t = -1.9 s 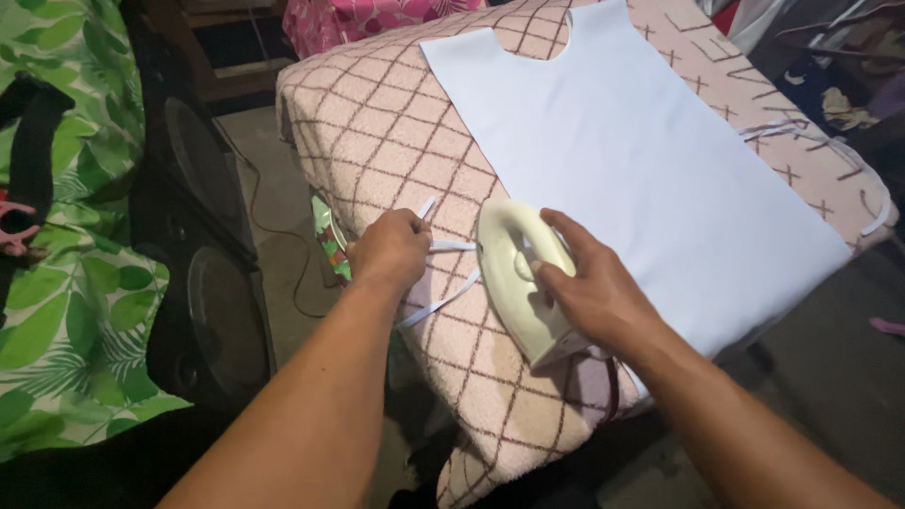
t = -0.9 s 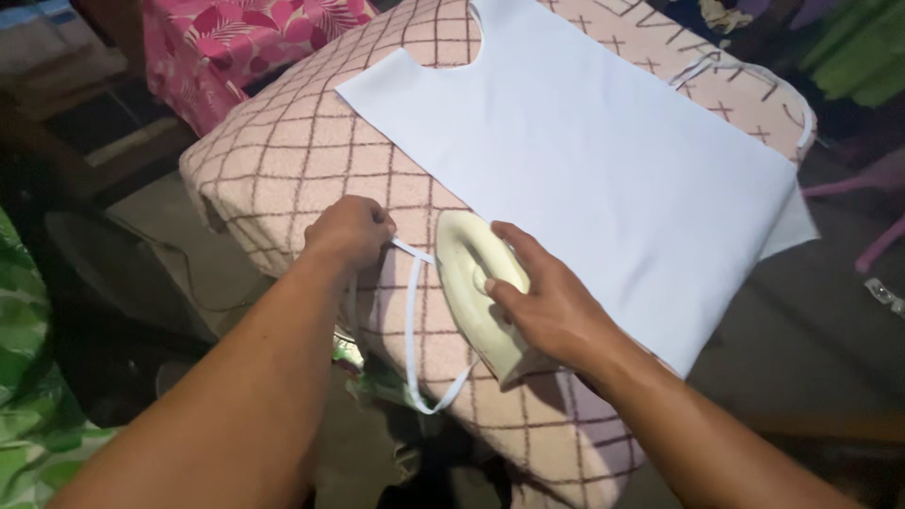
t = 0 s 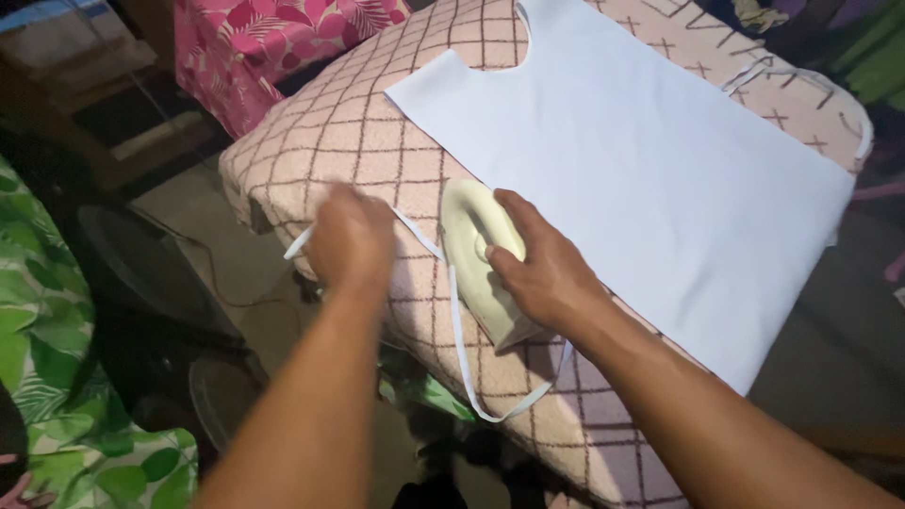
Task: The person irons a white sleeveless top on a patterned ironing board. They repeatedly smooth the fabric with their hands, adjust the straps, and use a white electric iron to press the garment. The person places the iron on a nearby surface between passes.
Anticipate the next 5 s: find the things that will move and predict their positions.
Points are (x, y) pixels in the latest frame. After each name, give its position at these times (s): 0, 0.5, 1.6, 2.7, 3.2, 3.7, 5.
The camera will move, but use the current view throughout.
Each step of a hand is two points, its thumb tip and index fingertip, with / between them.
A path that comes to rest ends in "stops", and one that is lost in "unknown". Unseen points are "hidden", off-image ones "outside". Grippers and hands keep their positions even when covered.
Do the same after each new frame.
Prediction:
white electric iron: (488, 262) (509, 282) (509, 275) (370, 198) (388, 210) (497, 270) (585, 323)
white tie strap: (413, 228) (442, 210) (410, 199) (327, 183) (357, 194) (391, 207) (404, 203)
left hand: (381, 206)/(366, 209) (433, 192)/(427, 204) (381, 167)/(379, 170) (298, 146)/(303, 148) (329, 157)/(299, 119) (399, 226)/(370, 183) (448, 235)/(456, 223)
right hand: (487, 252)/(501, 193) (516, 284)/(529, 227) (510, 272)/(506, 209) (369, 194)/(367, 136) (393, 205)/(394, 148) (494, 270)/(504, 214) (594, 317)/(611, 260)

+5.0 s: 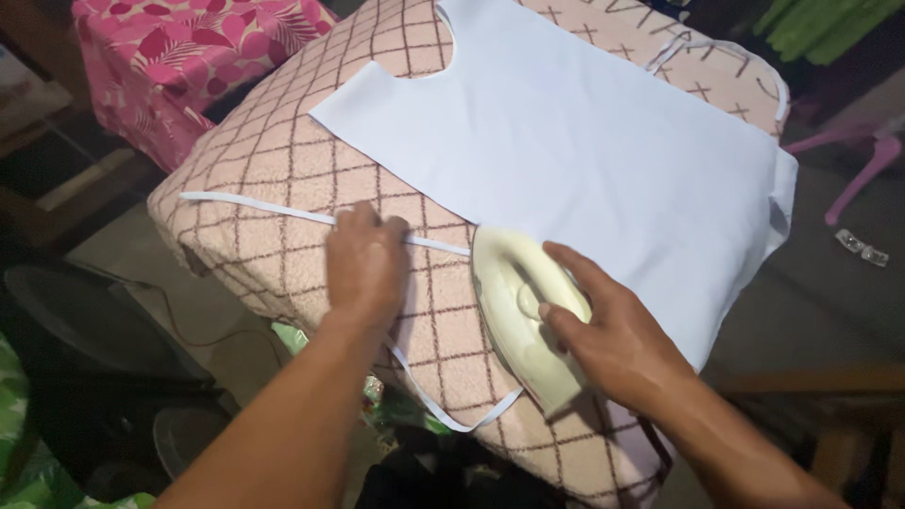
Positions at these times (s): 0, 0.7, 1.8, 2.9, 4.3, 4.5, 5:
white electric iron: (530, 314) (552, 259) (353, 250) (326, 244) (609, 311) (629, 324) (647, 341)
white tie strap: (337, 222) (400, 223) (287, 219) (271, 219) (432, 226) (430, 221) (429, 186)
left hand: (388, 246)/(395, 233) (413, 246)/(425, 232) (284, 258)/(260, 219) (282, 261)/(255, 225) (426, 225)/(424, 216) (500, 266)/(492, 247) (497, 245)/(482, 242)
right hand: (535, 307)/(547, 246) (557, 258)/(575, 189) (354, 248)/(336, 189) (327, 235)/(308, 178) (631, 309)/(646, 247) (644, 323)/(654, 264) (662, 343)/(657, 273)

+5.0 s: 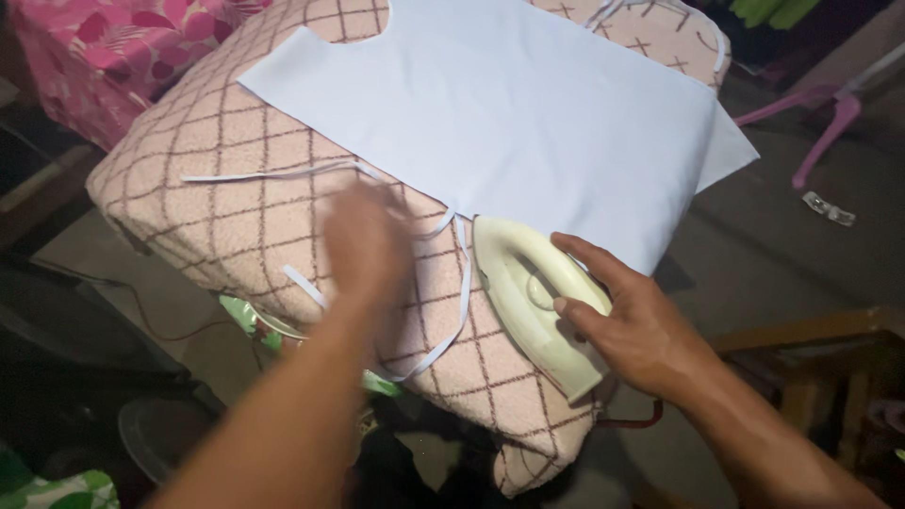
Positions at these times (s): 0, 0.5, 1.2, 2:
white electric iron: (542, 301) (554, 301) (481, 298) (490, 322)
white tie strap: (410, 375) (371, 365) (343, 343) (342, 342)
left hand: (409, 220)/(395, 217) (451, 257)/(436, 262) (399, 291)/(399, 302) (406, 295)/(399, 306)
right hand: (550, 301)/(553, 236) (563, 304)/(563, 237) (489, 290)/(486, 224) (498, 313)/(494, 245)

